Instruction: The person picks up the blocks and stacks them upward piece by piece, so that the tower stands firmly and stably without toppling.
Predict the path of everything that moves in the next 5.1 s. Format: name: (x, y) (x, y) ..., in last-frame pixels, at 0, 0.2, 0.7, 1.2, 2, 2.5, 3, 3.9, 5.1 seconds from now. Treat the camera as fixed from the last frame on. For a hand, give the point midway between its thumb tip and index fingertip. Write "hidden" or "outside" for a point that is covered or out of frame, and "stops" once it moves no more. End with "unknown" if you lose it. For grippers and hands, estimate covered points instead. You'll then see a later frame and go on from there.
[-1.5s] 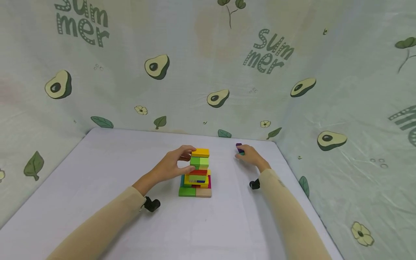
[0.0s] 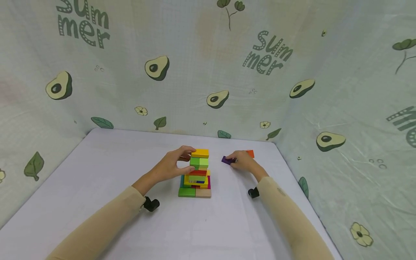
purple rectangular block: (228, 160) (227, 158) (220, 150) (205, 157) (200, 159) stops
teal triangular block: (244, 157) (244, 157) (244, 157) (244, 157) (244, 157) (244, 157) (243, 158) (243, 159) (232, 150)
right hand: (230, 163) (229, 161) (223, 154) (207, 161) (203, 165) (203, 165) (217, 152) (247, 157) (235, 152)

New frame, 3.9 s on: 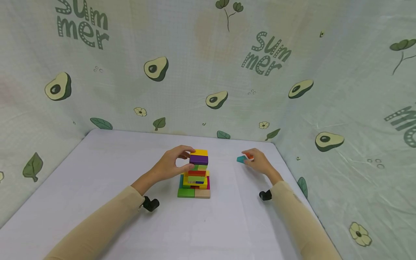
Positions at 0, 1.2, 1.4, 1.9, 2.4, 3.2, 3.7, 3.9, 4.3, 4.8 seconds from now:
teal triangular block: (242, 159) (231, 150) (221, 146) (205, 148) (199, 150) stops
right hand: (246, 158) (234, 152) (225, 148) (209, 150) (203, 150) (202, 150) (210, 148) (229, 147) (250, 154) (251, 156)

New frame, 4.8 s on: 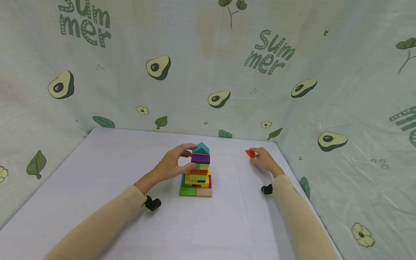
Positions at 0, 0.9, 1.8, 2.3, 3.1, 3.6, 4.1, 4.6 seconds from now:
orange triangular block: (250, 153) (249, 160) (227, 152) (210, 158) (202, 158) stops
right hand: (253, 156) (253, 161) (231, 153) (214, 158) (209, 157) (207, 158) stops

